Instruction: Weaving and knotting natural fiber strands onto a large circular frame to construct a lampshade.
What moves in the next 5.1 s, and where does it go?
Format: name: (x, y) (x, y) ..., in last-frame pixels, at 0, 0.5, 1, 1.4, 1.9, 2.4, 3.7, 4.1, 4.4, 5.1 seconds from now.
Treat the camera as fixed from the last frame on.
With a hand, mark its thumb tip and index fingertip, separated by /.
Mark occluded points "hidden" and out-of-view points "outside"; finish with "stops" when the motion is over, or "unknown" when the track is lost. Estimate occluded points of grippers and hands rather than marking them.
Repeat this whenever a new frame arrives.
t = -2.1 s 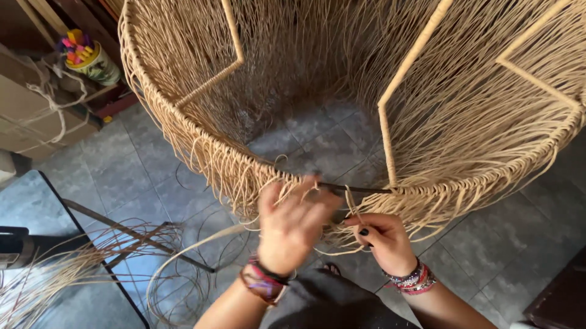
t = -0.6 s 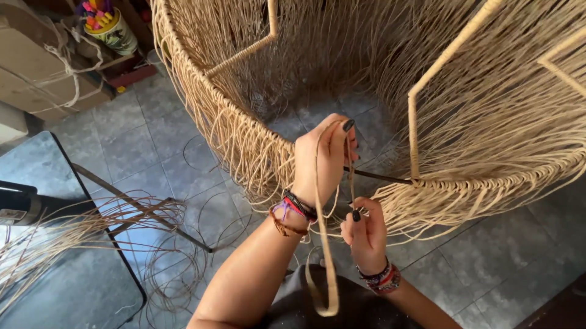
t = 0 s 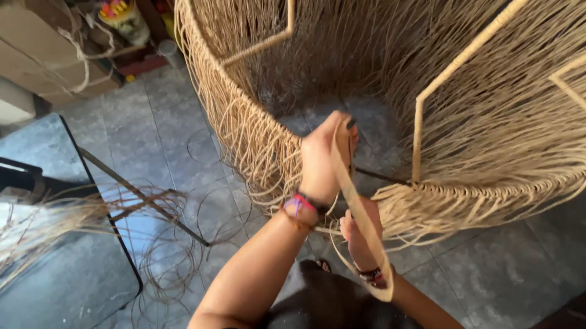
tan fiber strand: (346, 178) (339, 191) (334, 189) (331, 184) hidden hidden hidden hidden hidden hidden
tan fiber strand: hidden hidden hidden hidden hidden hidden outside outside (10, 274) (38, 231)
left hand: (341, 124)/(353, 132) (317, 205)/(325, 219) (311, 212)/(324, 226) (305, 225)/(331, 196) (129, 269)/(138, 247) outside (7, 271)/(11, 269) (27, 281)/(32, 254) outside (64, 243)/(77, 256)
right hand: (353, 214)/(343, 212) (349, 229)/(345, 221) (359, 183)/(351, 172) (360, 182)/(344, 165) (180, 272)/(156, 270) (68, 254)/(44, 248) (48, 258)/(55, 264) (26, 266)/(33, 278) (76, 269)/(88, 268) (25, 231)/(31, 221)

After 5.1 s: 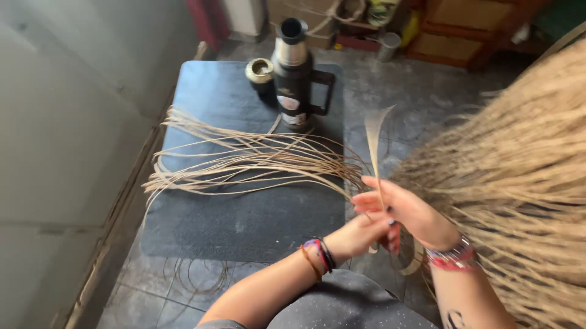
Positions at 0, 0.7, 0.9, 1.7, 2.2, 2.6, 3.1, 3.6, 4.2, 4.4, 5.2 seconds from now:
tan fiber strand: (375, 196) (443, 225) (480, 308) outside outside outside outside outside outside outside outside
left hand: (393, 223)/(392, 240) (488, 247)/(507, 255) (505, 275)/(509, 294) outside outside outside outside outside outside outside outside
right hand: (381, 196)/(364, 180) (491, 277)/(471, 282) outside/(541, 317) outside outside outside outside outside outside outside outside

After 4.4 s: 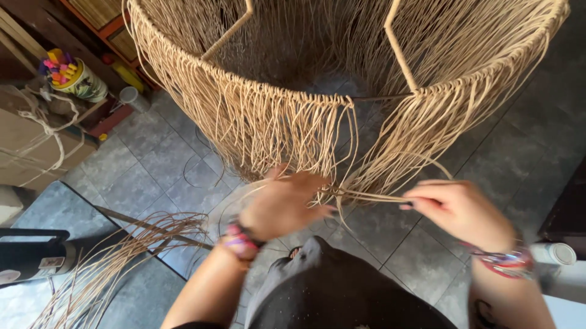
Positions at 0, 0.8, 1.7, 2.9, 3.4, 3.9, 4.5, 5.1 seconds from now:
tan fiber strand: (368, 196) (358, 185) (404, 153) (351, 108) (379, 125) stops
left hand: (328, 205)/(327, 190) (308, 189)/(308, 186) (387, 164)/(389, 156) (376, 132)/(355, 111) (398, 172)/(391, 171) (381, 106)/(373, 90) (336, 121)/(336, 119) (359, 111)/(369, 99)
right hand: (412, 202)/(406, 204) (413, 192)/(406, 192) (426, 153)/(412, 151) (366, 99)/(363, 99) (396, 149)/(374, 138) (394, 135)/(389, 131) (385, 146)/(379, 146) (378, 153)/(369, 148)

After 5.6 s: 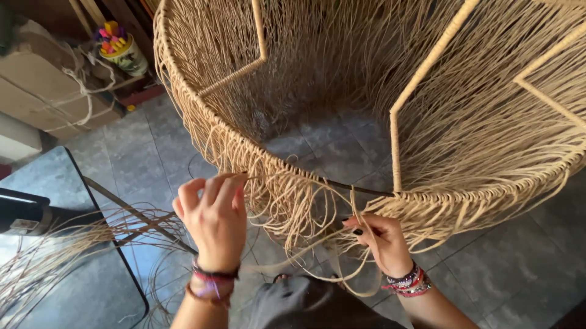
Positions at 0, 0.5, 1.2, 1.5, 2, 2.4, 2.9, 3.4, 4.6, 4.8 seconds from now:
tan fiber strand: (355, 208) (351, 205) (348, 202) (346, 210) (346, 217) (343, 194) (342, 199) (329, 197) (321, 196) hidden
left hand: (248, 185)/(257, 183) (262, 196)/(268, 184) (268, 208)/(279, 202) (338, 227)/(343, 197) (334, 218)/(356, 198) (324, 144)/(316, 166) (317, 116)/(315, 140) (314, 236)/(331, 248) (313, 248)/(328, 223) (252, 264)/(266, 238)
right hand: (353, 232)/(347, 220) (351, 236)/(343, 222) (351, 226)/(341, 221) (343, 222)/(334, 222) (348, 218)/(341, 202) (352, 221)/(346, 223) (346, 228)/(338, 247) (340, 242)/(327, 219) (331, 204)/(327, 178) (291, 250)/(275, 234)

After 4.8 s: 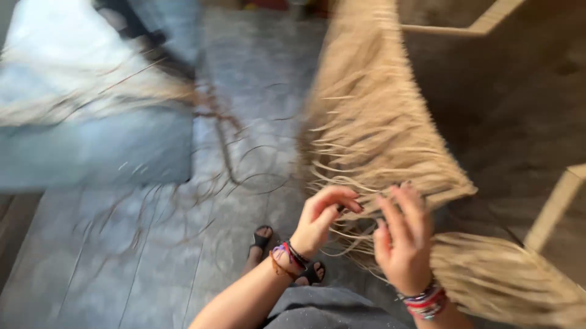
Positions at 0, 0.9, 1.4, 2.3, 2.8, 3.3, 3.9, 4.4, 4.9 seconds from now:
tan fiber strand: hidden hidden (67, 101) (115, 89) (135, 88) (114, 73) (127, 80) (128, 73) (183, 101)
left hand: (338, 208)/(355, 196) (86, 117)/(90, 106) (88, 85)/(122, 80) (172, 113)/(176, 115) (98, 76)/(109, 80) (77, 56)/(94, 60) (76, 59)/(91, 50) (59, 45)/(87, 58) (124, 55)/(135, 71)
right hand: (384, 222)/(379, 199) (167, 126)/(156, 114) (87, 107)/(88, 105) (122, 90)/(102, 85) (165, 91)/(162, 99) (153, 84)/(136, 76) (174, 96)/(157, 90) (185, 96)/(170, 89) (239, 133)/(230, 131)

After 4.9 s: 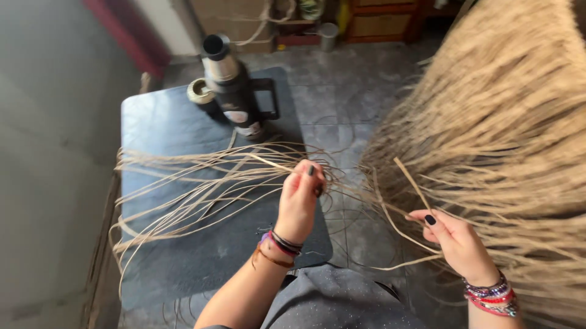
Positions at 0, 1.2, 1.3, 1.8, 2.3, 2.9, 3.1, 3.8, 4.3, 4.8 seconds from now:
tan fiber strand: (371, 201) outside outside outside outside outside outside outside outside outside
left hand: (320, 173)/(329, 185) outside outside outside outside outside outside outside outside outside
right hand: (428, 220)/(408, 216) outside outside outside outside outside outside outside outside outside

